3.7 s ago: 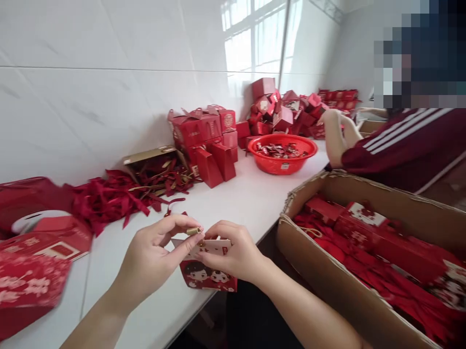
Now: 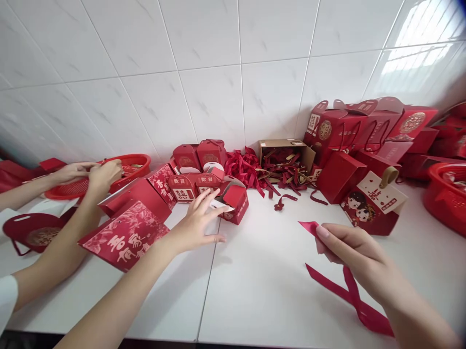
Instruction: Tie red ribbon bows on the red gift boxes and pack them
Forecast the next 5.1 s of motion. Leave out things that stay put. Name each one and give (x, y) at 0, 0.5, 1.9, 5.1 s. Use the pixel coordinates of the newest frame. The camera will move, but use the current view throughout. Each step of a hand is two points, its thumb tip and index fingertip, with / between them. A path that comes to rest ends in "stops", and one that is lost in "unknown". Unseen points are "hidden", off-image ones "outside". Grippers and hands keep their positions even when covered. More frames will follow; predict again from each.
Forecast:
red satin ribbon: (353, 291) (352, 295) (357, 302) (308, 288)
small red gift box with cord handles: (233, 202) (254, 246) (266, 262) hidden
left hand: (225, 230)/(231, 212) (224, 237)/(229, 246) (276, 243)/(280, 243) unknown
right hand: (312, 227)/(319, 256) (308, 232)/(329, 261) (287, 239)/(306, 263) (297, 275)/(294, 258)

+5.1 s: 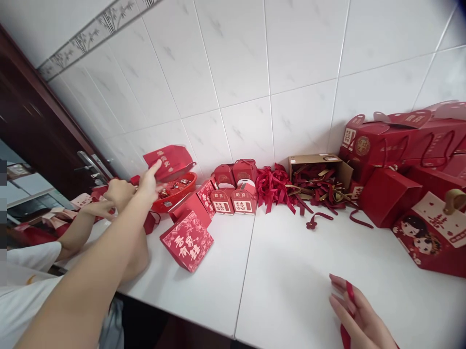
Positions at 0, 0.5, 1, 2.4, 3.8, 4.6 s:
red satin ribbon: (347, 315) (348, 332) outside outside (343, 231) (273, 245)
small red gift box with rounded flaps: (244, 200) (244, 200) (244, 200) (244, 200) (244, 200) (291, 277)
right hand: (333, 297)/(331, 280) (335, 297)/(331, 280) (339, 291)/(333, 288) (339, 270)/(343, 287) (394, 192)/(373, 203) (279, 240)/(289, 260)

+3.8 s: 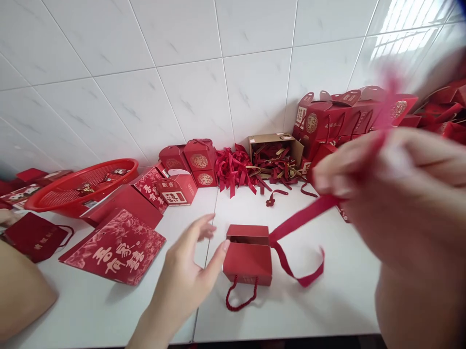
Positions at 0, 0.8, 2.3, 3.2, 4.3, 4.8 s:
red satin ribbon: (302, 218) (228, 237) (247, 239) (247, 239) (243, 266) (243, 215)
small red gift box with rounded flaps: (248, 256) (242, 264) (250, 257) (254, 262) stops
left hand: (224, 241)/(217, 218) (213, 247)/(210, 237) (216, 283)/(219, 286) (176, 252)/(187, 257) (212, 178)/(226, 175) (259, 206)/(257, 217)
right hand: (368, 152)/(339, 173) (235, 230)/(246, 250) (283, 262)/(273, 260) (299, 236)/(302, 236) (293, 171)/(291, 164) (251, 217)/(238, 208)

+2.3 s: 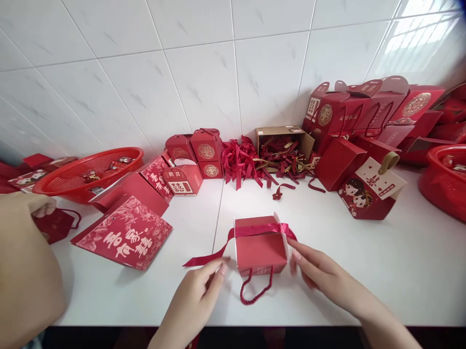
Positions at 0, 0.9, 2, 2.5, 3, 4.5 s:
red satin ribbon: (256, 230) (256, 230) (266, 253) (267, 200) (261, 199) (263, 254)
small red gift box with rounded flaps: (260, 247) (265, 252) (265, 252) (265, 252) (265, 252) (263, 266)
left hand: (225, 271)/(227, 274) (185, 239)/(195, 245) (235, 160)/(247, 159) (283, 192)/(277, 204) (249, 185)/(256, 173) (239, 268)/(238, 278)
right hand: (293, 253)/(282, 251) (308, 229)/(311, 229) (326, 155)/(322, 148) (278, 202)/(264, 192) (290, 201)/(262, 200) (301, 239)/(308, 256)

